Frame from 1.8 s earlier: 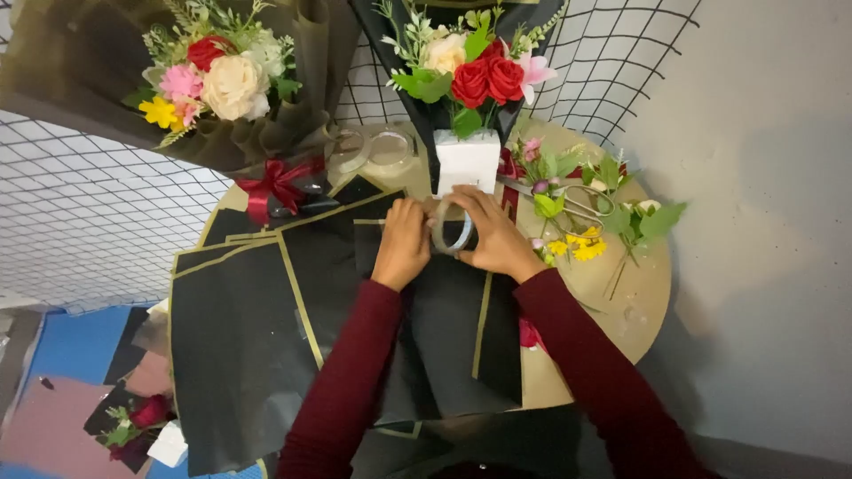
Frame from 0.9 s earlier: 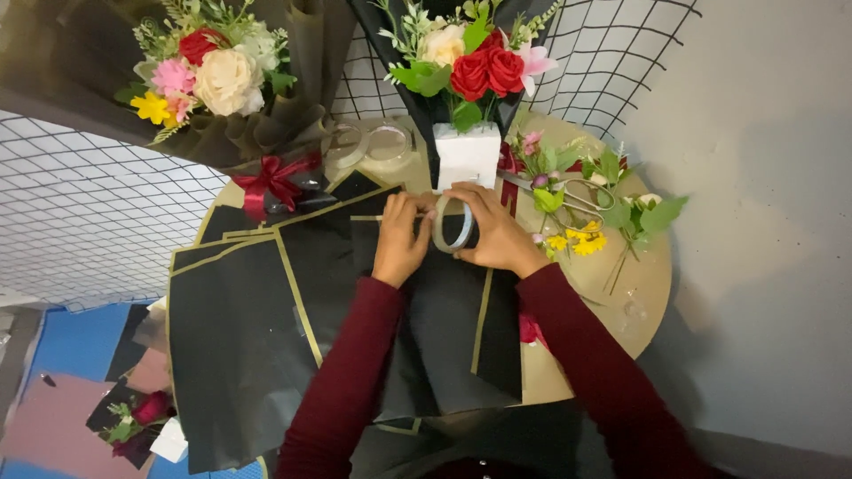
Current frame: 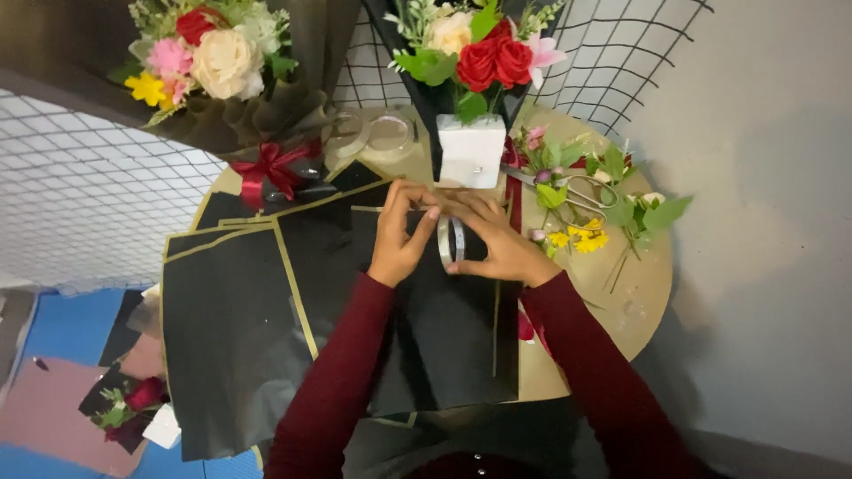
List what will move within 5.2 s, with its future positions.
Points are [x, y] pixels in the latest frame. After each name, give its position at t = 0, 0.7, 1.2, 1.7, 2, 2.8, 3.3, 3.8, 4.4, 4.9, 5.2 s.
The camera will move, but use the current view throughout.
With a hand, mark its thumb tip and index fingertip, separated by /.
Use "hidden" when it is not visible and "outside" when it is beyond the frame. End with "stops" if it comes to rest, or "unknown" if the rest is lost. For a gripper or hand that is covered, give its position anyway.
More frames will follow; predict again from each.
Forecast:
roll of clear tape: [451, 241] [457, 257] [459, 250] [465, 254] hidden hidden [475, 247] [469, 246] [487, 249] stops
purple bud sprig with green leaves: [550, 190] [550, 190] [550, 190] [550, 190] [550, 190] [550, 190] [550, 190] [550, 190] [542, 187] [533, 184] [520, 203]
left hand: [436, 207]/[435, 203] [450, 196]/[445, 196] [468, 185]/[467, 171] [530, 173]/[527, 170] [557, 151]/[555, 147] [592, 133]/[583, 141] [501, 208]/[502, 203] [469, 167]/[468, 163] [480, 182]/[482, 173] stops
right hand: [442, 273]/[439, 205] [452, 243]/[454, 223] [444, 273]/[439, 215] [451, 266]/[451, 206] [456, 265]/[454, 210] [466, 264]/[460, 226] [470, 267]/[462, 207] [452, 265]/[450, 210] [494, 221]/[506, 176] [520, 201]/[531, 184] [563, 209]/[570, 186]

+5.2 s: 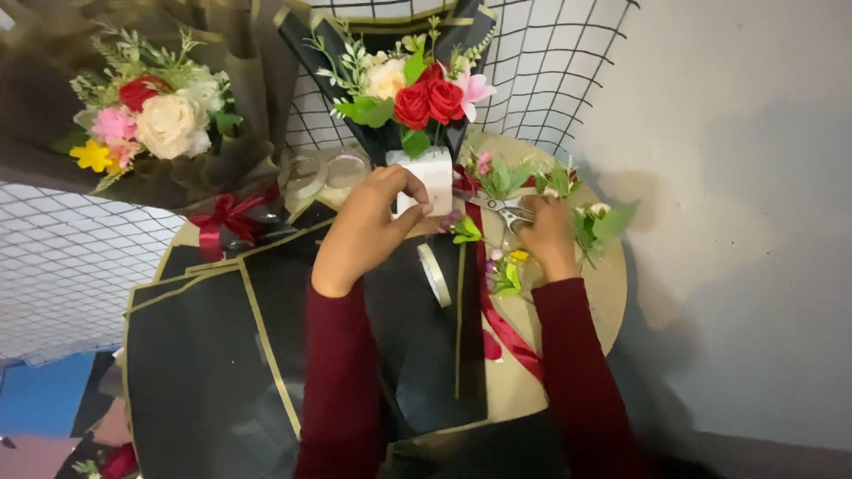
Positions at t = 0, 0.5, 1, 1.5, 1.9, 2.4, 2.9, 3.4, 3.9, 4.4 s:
roll of clear tape: [434, 274] [427, 268] [413, 265] [416, 265] stops
silver scissors: [509, 209] [513, 210] [465, 227] [460, 216] [458, 217] [458, 215] [464, 210] [467, 215] [490, 203] [474, 225]
left hand: [423, 213]/[423, 204] [416, 214]/[418, 207] [394, 213]/[399, 203] [396, 215]/[406, 206] [399, 212]/[406, 205] [397, 206]/[399, 198] [402, 257]/[423, 175] [409, 237]/[412, 168] [405, 224]/[401, 171] [405, 219]/[400, 162]
right hand: [519, 226]/[523, 204] [529, 229]/[535, 202] [481, 271]/[471, 210] [473, 258]/[459, 199] [469, 256]/[457, 201] [478, 243]/[462, 207] [480, 242]/[470, 206] [480, 243]/[472, 209] [485, 231]/[490, 189] [479, 263]/[483, 214]

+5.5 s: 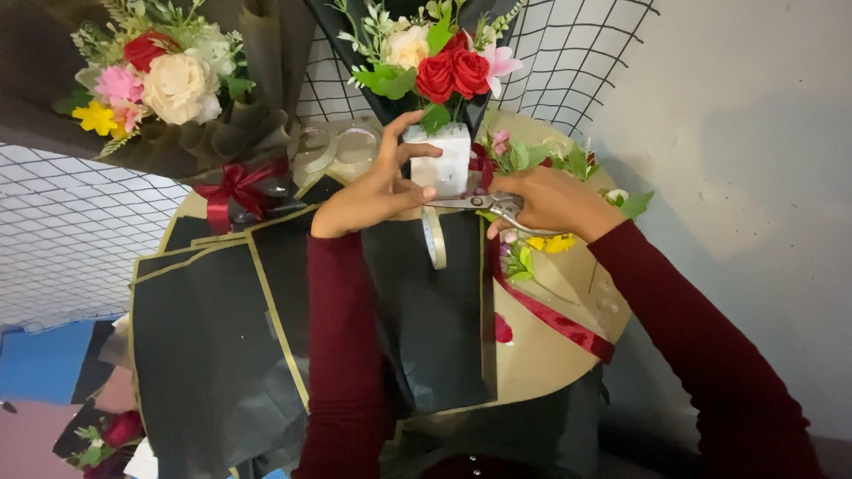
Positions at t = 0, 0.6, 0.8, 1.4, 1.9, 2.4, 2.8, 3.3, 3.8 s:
roll of clear tape: [434, 238] [432, 237] [433, 241] [435, 241] [427, 245] stops
silver scissors: [487, 202] [502, 203] [494, 213] [480, 218] [484, 218] [480, 225] [471, 226] [481, 221] [471, 222]
left hand: [436, 195]/[422, 114] [417, 171]/[406, 121] [432, 210]/[409, 119] [428, 208]/[423, 119] [422, 204]/[434, 118] [421, 199]/[430, 121] [417, 208]/[427, 124] [413, 184]/[405, 126] [415, 174]/[402, 128]
right hand: [509, 219]/[479, 192] [497, 242]/[500, 203] [494, 252]/[499, 204] [478, 260]/[483, 203] [472, 252]/[489, 214] [474, 261]/[488, 212] [468, 259]/[476, 218] [469, 259]/[486, 217] [470, 258]/[471, 217]

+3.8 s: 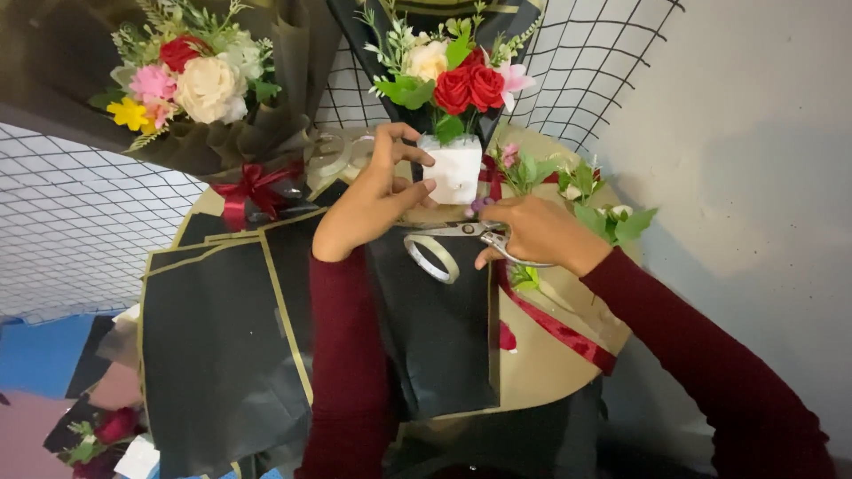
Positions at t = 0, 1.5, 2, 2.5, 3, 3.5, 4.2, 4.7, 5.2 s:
roll of clear tape: [431, 257] [469, 260] [473, 218] [472, 225] [467, 227] [460, 227] [442, 242] [436, 245] [430, 251]
silver scissors: [479, 232] [488, 226] [541, 213] [545, 232] [530, 235] [456, 256] [489, 253] [496, 232] [474, 223]
left hand: [431, 182]/[419, 137] [419, 159]/[392, 111] [442, 168]/[400, 106] [449, 194]/[436, 112] [433, 206]/[433, 118] [427, 202]/[446, 127] [423, 206]/[449, 141] [424, 213]/[450, 155] [428, 217]/[456, 160]
right hand: [477, 267]/[479, 227] [477, 237]/[501, 208] [485, 211]/[534, 206] [481, 224]/[529, 220] [473, 226]/[514, 226] [447, 254]/[452, 252] [446, 257]/[469, 235] [490, 272]/[489, 216] [486, 258]/[480, 207]

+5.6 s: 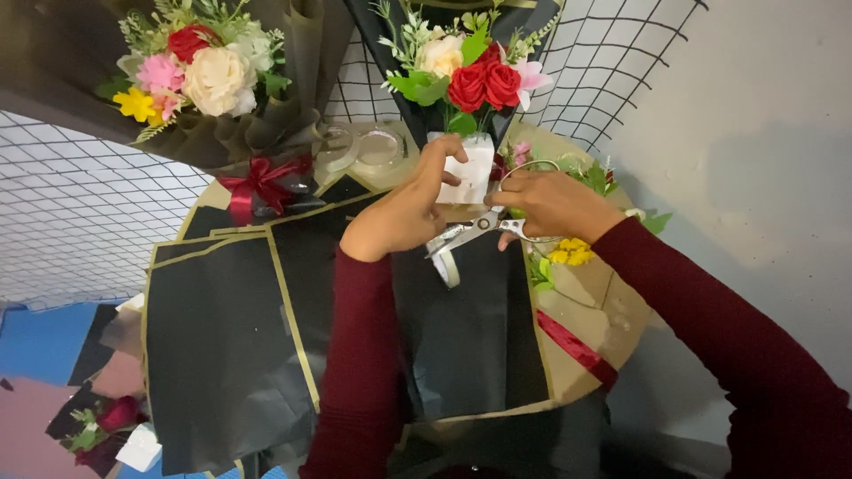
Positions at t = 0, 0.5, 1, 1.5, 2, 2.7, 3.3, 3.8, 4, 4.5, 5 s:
roll of clear tape: [445, 262] [435, 258] [403, 247] [403, 247] [403, 247] [403, 247] [403, 247] hidden hidden hidden hidden
silver scissors: [489, 225] [484, 225] [424, 232] stops
left hand: [437, 221]/[466, 164] [437, 202]/[448, 137] [440, 168]/[411, 81] [525, 250]/[576, 152] [570, 245]/[581, 195] [475, 167]/[491, 95] [327, 179]/[328, 125] [356, 175]/[369, 140] [366, 172]/[377, 141] [376, 165]/[379, 147] [370, 166]/[373, 151]
right hand: [500, 249]/[497, 208] [499, 245]/[490, 212] [435, 257]/[427, 211] [452, 232]/[440, 214] [447, 228]/[440, 216] [485, 207]/[481, 204] [445, 261]/[442, 258] [395, 271]/[398, 271] [396, 268]/[399, 269] [386, 278]/[426, 226] [402, 246]/[452, 204]

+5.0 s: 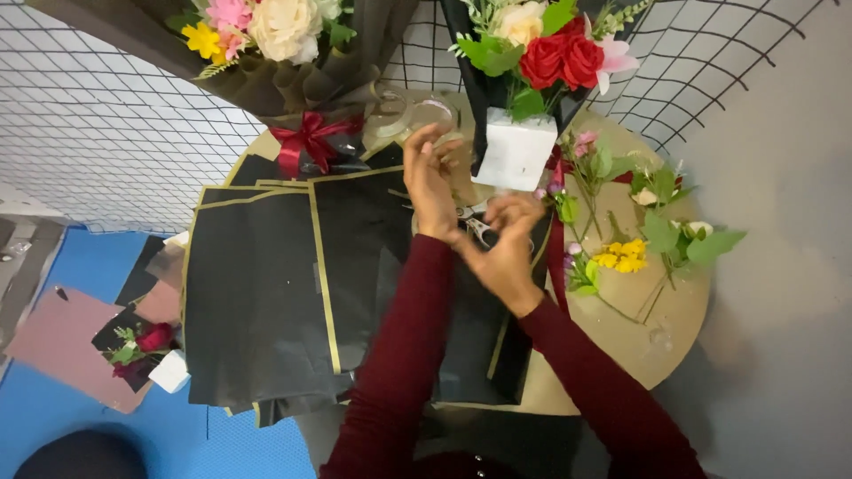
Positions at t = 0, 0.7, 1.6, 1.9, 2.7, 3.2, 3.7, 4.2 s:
small piece of clear tape: hidden hidden [437, 258] [435, 262] hidden hidden hidden [454, 264]
right hand: [447, 231]/[506, 195] [443, 242]/[466, 232] [455, 263]/[449, 250] [448, 256]/[444, 249] [439, 260]/[445, 254] [438, 257]/[451, 258] [440, 255]/[460, 266] [446, 242]/[465, 276]

